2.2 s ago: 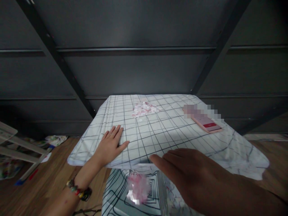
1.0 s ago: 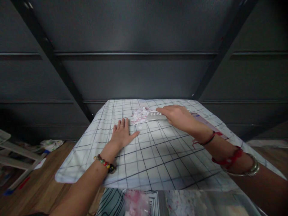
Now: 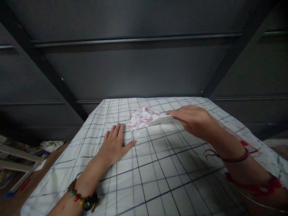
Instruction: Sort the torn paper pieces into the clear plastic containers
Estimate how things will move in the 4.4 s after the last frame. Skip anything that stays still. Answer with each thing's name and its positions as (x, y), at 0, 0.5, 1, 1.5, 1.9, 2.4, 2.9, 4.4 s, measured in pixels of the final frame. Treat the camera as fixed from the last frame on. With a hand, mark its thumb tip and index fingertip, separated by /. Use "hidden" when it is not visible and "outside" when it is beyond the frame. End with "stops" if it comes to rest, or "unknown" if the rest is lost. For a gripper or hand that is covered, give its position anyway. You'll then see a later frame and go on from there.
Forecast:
white slotted plastic scraper: (162, 119) (162, 120) (166, 122) (155, 131) (158, 128) (163, 133) (166, 135) (192, 167)
small white paper scrap: (138, 133) (138, 133) (138, 133) (149, 137) (148, 138) (152, 143) (154, 146) (174, 173)
right hand: (176, 118)/(167, 117) (178, 117)/(167, 117) (183, 119)/(170, 119) (169, 125)/(159, 130) (178, 121)/(166, 127) (179, 123)/(170, 129) (187, 126)/(175, 131) (220, 155)/(205, 163)

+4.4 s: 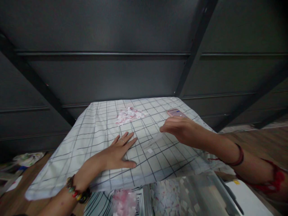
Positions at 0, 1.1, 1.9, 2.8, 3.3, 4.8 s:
white slotted plastic scraper: (155, 139) (179, 171) (148, 109) (148, 112) (150, 113) (151, 113)
left hand: (136, 166)/(137, 139) (139, 173)/(140, 143) (135, 138)/(136, 130) (131, 132)/(133, 131) (132, 134)/(135, 129) (131, 134)/(136, 128)
right hand: (168, 128)/(163, 135) (211, 164)/(193, 169) (156, 104)/(150, 106) (159, 110)/(153, 114) (157, 109)/(154, 114) (158, 110)/(155, 114)

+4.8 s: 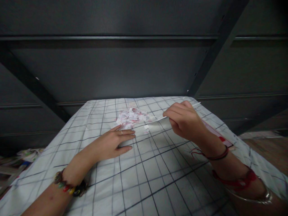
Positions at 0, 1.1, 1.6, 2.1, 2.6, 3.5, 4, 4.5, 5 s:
right hand: (171, 116)/(166, 122) (169, 115)/(162, 118) (171, 116)/(162, 120) (177, 117)/(167, 121) (175, 117)/(166, 123) (180, 117)/(173, 123) (179, 118)/(171, 123) (179, 115)/(172, 120) (177, 116)/(169, 122)

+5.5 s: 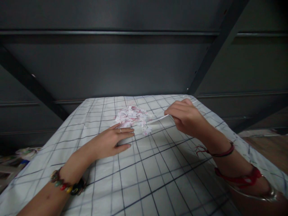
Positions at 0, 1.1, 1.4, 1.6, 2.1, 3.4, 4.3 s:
white slotted plastic scraper: (159, 119) (155, 118) (153, 120) (158, 117) (159, 119) (164, 136) (167, 145)
small bunch of torn white paper pieces: (146, 130) (146, 130) (146, 130) (146, 130) (147, 131) (153, 145) (161, 168)
left hand: (130, 146)/(136, 137) (129, 146)/(136, 136) (130, 146)/(136, 136) (130, 146)/(136, 137) (129, 146)/(136, 137) (131, 163)/(134, 136) (129, 194)/(126, 152)
right hand: (176, 114)/(168, 120) (172, 115)/(163, 120) (172, 116)/(162, 122) (175, 114)/(165, 121) (178, 115)/(169, 121) (175, 124)/(167, 133) (191, 138)/(184, 142)

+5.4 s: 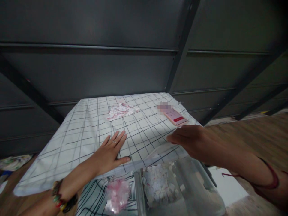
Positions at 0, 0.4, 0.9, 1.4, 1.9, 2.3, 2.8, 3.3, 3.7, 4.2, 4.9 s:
white slotted plastic scraper: (161, 151) (168, 152) (142, 105) (134, 106) (135, 108) (135, 107) (134, 108) (134, 109) (135, 109) (136, 108) (137, 108)
left hand: (130, 159)/(127, 136) (128, 148)/(124, 129) (130, 124)/(123, 112) (129, 126)/(121, 113) (129, 126)/(121, 114) unknown
right hand: (182, 135)/(172, 144) (188, 138)/(178, 145) (148, 99)/(141, 97) (140, 102)/(134, 100) (142, 105)/(138, 105) (142, 105)/(138, 105) (141, 105)/(136, 105) (141, 106)/(137, 107) (142, 106)/(138, 106) (143, 105)/(139, 106) (144, 104)/(140, 105)

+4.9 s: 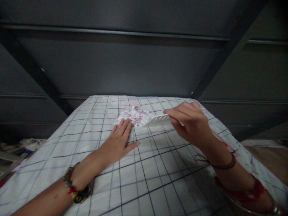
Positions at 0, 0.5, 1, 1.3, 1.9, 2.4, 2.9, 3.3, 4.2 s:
white slotted plastic scraper: (158, 121) (156, 119) (154, 122) (156, 121) (156, 121) (157, 124) (156, 122) (153, 124) (152, 135)
small white paper scrap: hidden hidden hidden hidden hidden (141, 129) (143, 134) (144, 140) (148, 147)
right hand: (170, 117)/(163, 116) (169, 117)/(162, 117) (166, 119)/(161, 120) (167, 118)/(163, 119) (167, 118)/(163, 120) (169, 118)/(163, 118) (168, 118)/(163, 118) (167, 121)/(161, 122) (165, 128)/(160, 131)

